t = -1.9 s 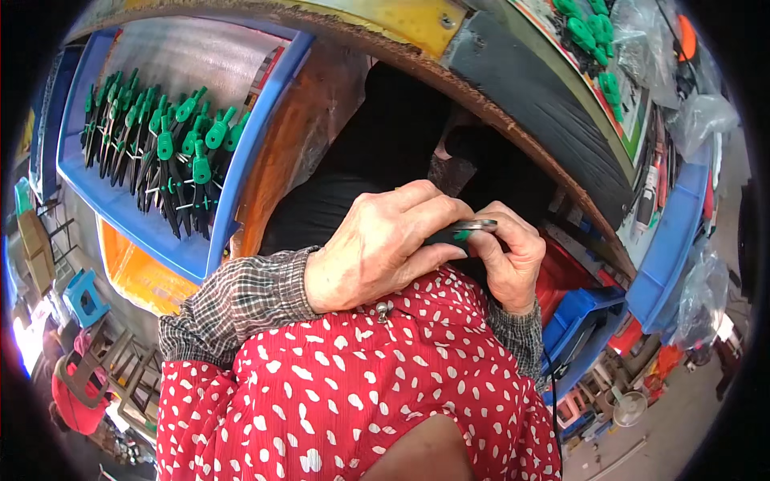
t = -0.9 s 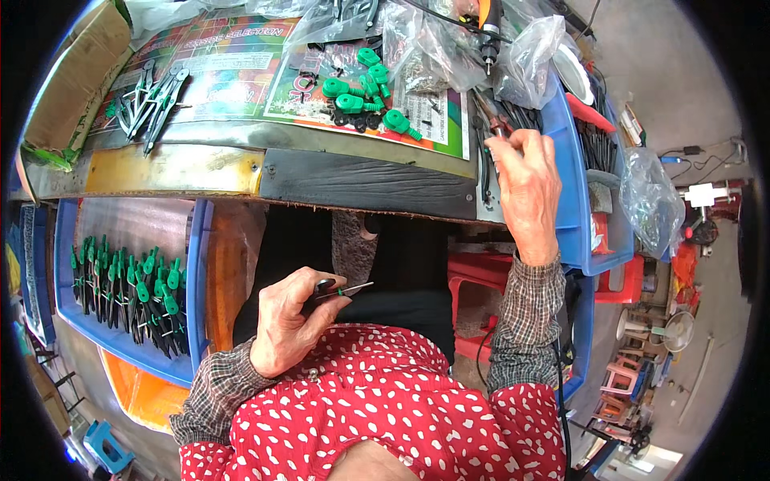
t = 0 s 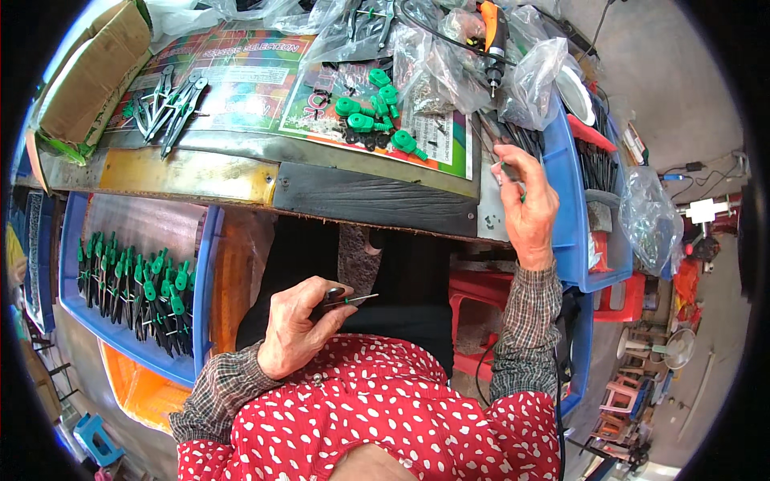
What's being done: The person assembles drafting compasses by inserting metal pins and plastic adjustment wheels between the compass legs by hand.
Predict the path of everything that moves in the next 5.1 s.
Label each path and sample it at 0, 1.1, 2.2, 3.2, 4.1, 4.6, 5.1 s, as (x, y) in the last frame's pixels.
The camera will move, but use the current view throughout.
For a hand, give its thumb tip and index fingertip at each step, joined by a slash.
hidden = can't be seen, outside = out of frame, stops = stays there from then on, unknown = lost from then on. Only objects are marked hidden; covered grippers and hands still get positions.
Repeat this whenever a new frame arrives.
black compass leg with pin and green wheel: (333, 301) (325, 289) (367, 290) (373, 284) (372, 286) (374, 291) (381, 301)
black compass leg: (508, 172) (499, 180) (455, 282) (450, 291) (448, 293) (446, 295) (436, 282)
left hand: (348, 311)/(345, 293) (347, 302)/(342, 285) (395, 304)/(391, 289) (400, 300)/(396, 292) (398, 301)/(393, 292) (394, 308)/(388, 291) (386, 315)/(391, 294)
right hand: (504, 171)/(505, 154) (491, 193)/(498, 175) (441, 295)/(439, 277) (429, 300)/(434, 281) (426, 304)/(430, 284) (423, 303)/(426, 287) (418, 303)/(416, 286)

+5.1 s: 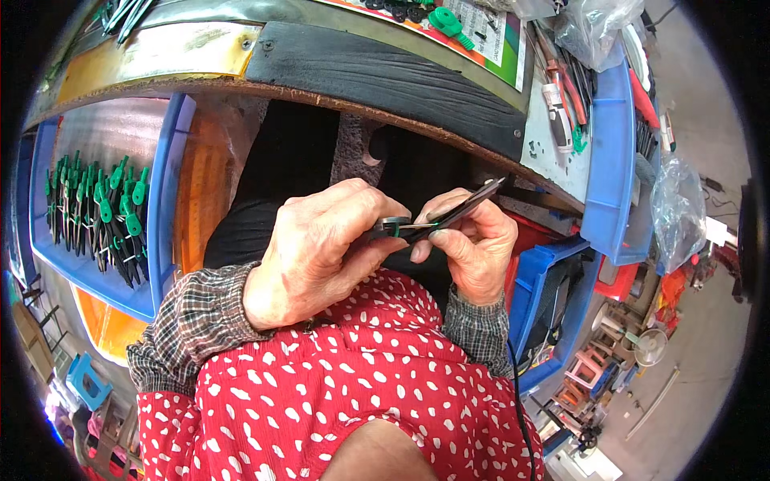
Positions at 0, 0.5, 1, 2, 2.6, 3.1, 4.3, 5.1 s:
black compass leg with pin and green wheel: (385, 227) (378, 226) (372, 236) (359, 254) (334, 228) (330, 203) (336, 208) (325, 220)
black compass leg: (457, 210) (448, 209) (432, 213) (414, 242) (408, 220) (406, 207) (399, 164) (388, 168)
left hand: (389, 247)/(400, 218) (380, 246)/(392, 218) (374, 258)/(397, 238) (360, 264)/(371, 242) (358, 250)/(361, 221) (349, 223)/(364, 214) (367, 222)/(376, 142) (365, 202)/(374, 122)
right hand: (430, 235)/(432, 211) (436, 228)/(428, 212) (431, 230)/(420, 220) (427, 238)/(407, 223) (410, 232)/(403, 218) (408, 221)/(399, 208) (341, 262)/(420, 147) (352, 247)/(405, 160)

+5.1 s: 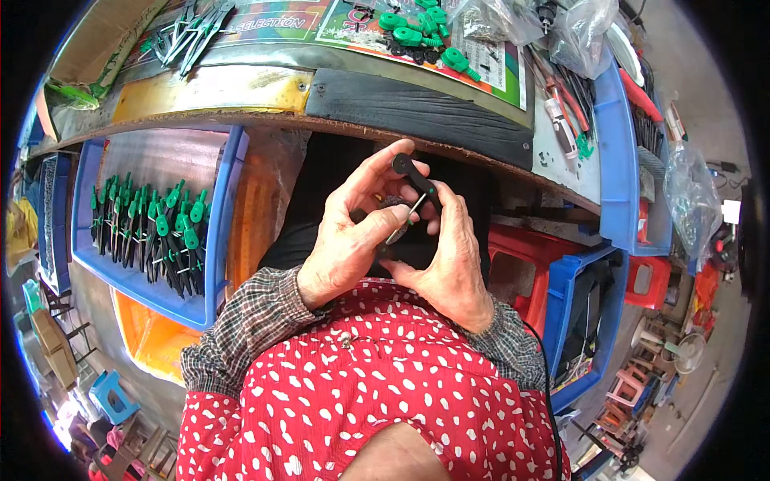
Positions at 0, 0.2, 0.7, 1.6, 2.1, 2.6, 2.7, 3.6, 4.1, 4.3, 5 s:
black compass leg with pin and green wheel: (373, 231) (369, 228) (382, 231) (380, 235) (383, 218) (378, 225) (376, 227) (369, 237) stops
black compass leg: (422, 185) (419, 185) (410, 193) (398, 223) (406, 203) (404, 214) (403, 213) (402, 227) (395, 226) stops
left hand: (406, 212)/(408, 148) (406, 209)/(409, 153) (391, 179)/(400, 169) (347, 167)/(388, 198) (385, 202)/(383, 188) (386, 210)/(390, 192) (385, 207)/(391, 190) (390, 193)/(396, 198) (385, 190)/(392, 195) stops
right hand: (395, 258)/(436, 178) (392, 260)/(430, 181) (385, 261)/(420, 189) (383, 255)/(397, 220) (406, 233)/(407, 218) (411, 233)/(410, 234) (409, 233)/(407, 236) (393, 235)/(394, 227) (388, 242)/(391, 226) (383, 228)/(385, 226) (380, 236)/(380, 227)

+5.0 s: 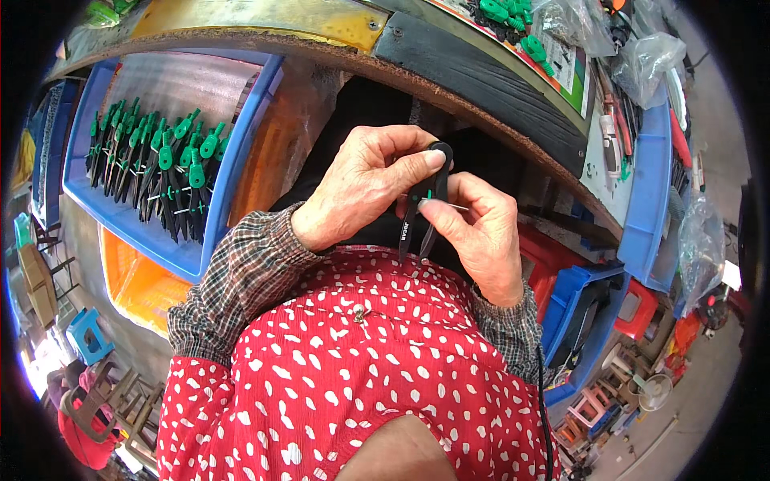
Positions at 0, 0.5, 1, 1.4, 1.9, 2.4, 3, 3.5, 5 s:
black compass leg with pin and green wheel: (411, 208) (412, 209) (414, 209) (416, 206) (407, 207) outside outside outside outside
black compass leg: (439, 201) (437, 201) (436, 201) (435, 200) (425, 206) outside outside outside outside
left hand: (440, 162)/(441, 166) (440, 160)/(443, 162) (439, 160)/(442, 160) (439, 158)/(444, 161) (431, 161)/(435, 157) outside outside outside (541, 11)/outside
right hand: (422, 209)/(420, 199) (426, 202)/(426, 198) (422, 210)/(425, 197) (423, 212)/(428, 194) (468, 236)/(478, 204) (529, 214)/(539, 182) (517, 185)/(524, 157) (545, 148)/(550, 124) (589, 66)/(611, 31)

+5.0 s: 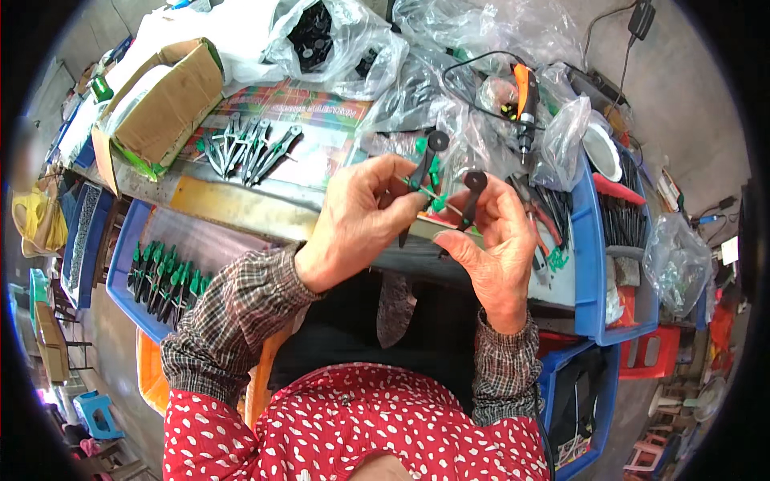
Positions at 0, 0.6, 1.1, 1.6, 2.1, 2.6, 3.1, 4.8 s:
black compass leg: (420, 176) (413, 268) (401, 295) (389, 300) (390, 298) (387, 297) (384, 293) (357, 303)
black compass leg: (467, 213) (453, 293) (442, 307) (421, 319) (431, 311) (433, 311) (423, 314) (431, 317)
metal pin with green wheel: (439, 202) (431, 288) (412, 314) (406, 320) (405, 317) (404, 314) (403, 315) (386, 316)
left hand: (418, 195)/(419, 181) (408, 289)/(413, 275) (388, 309)/(395, 298) (376, 317)/(384, 305) (377, 315)/(384, 304) (376, 310)/(383, 305) (372, 307)/(380, 300) (366, 317)/(362, 313)
right hand: (440, 234)/(471, 182) (419, 299)/(428, 280) (405, 318)/(414, 300) (395, 321)/(403, 311) (393, 326)/(405, 317) (398, 322)/(408, 308) (396, 317)/(402, 313) (396, 320)/(401, 314)

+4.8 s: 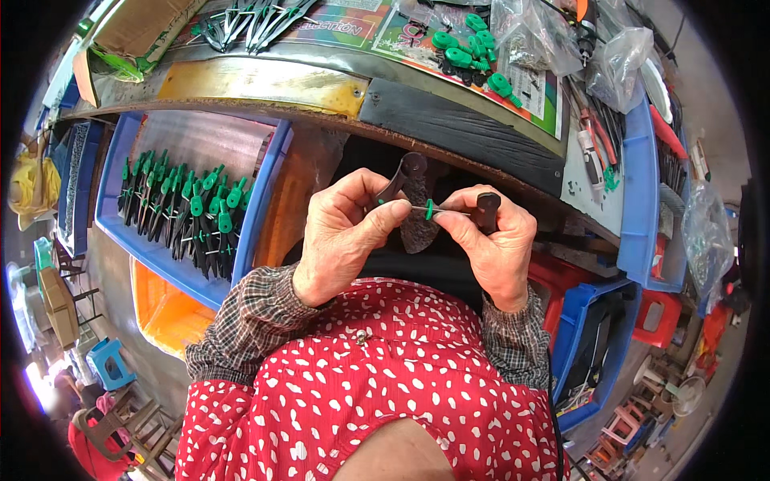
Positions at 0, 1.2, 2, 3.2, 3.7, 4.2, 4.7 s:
black compass leg: (392, 190) (355, 203) (343, 201) (363, 200) (344, 213) (310, 251) (302, 247)
black compass leg: (487, 215) (467, 230) (520, 95) (527, 96) stops
metal pin with green wheel: (430, 209) (408, 232) (468, 83) (395, 202) (407, 211) (369, 257) (347, 257)
left hand: (404, 209)/(398, 204) (351, 222)/(358, 204) (341, 218)/(342, 210) (361, 222)/(357, 209) (346, 234)/(352, 216) (299, 261)/(315, 243) (294, 259)/(307, 241)
right hand: (442, 216)/(448, 209) (422, 236)/(429, 232) (483, 95)/(491, 94) (494, 141)/(514, 113) (426, 222)/(432, 215) (391, 263)/(396, 254) (367, 265)/(373, 255)

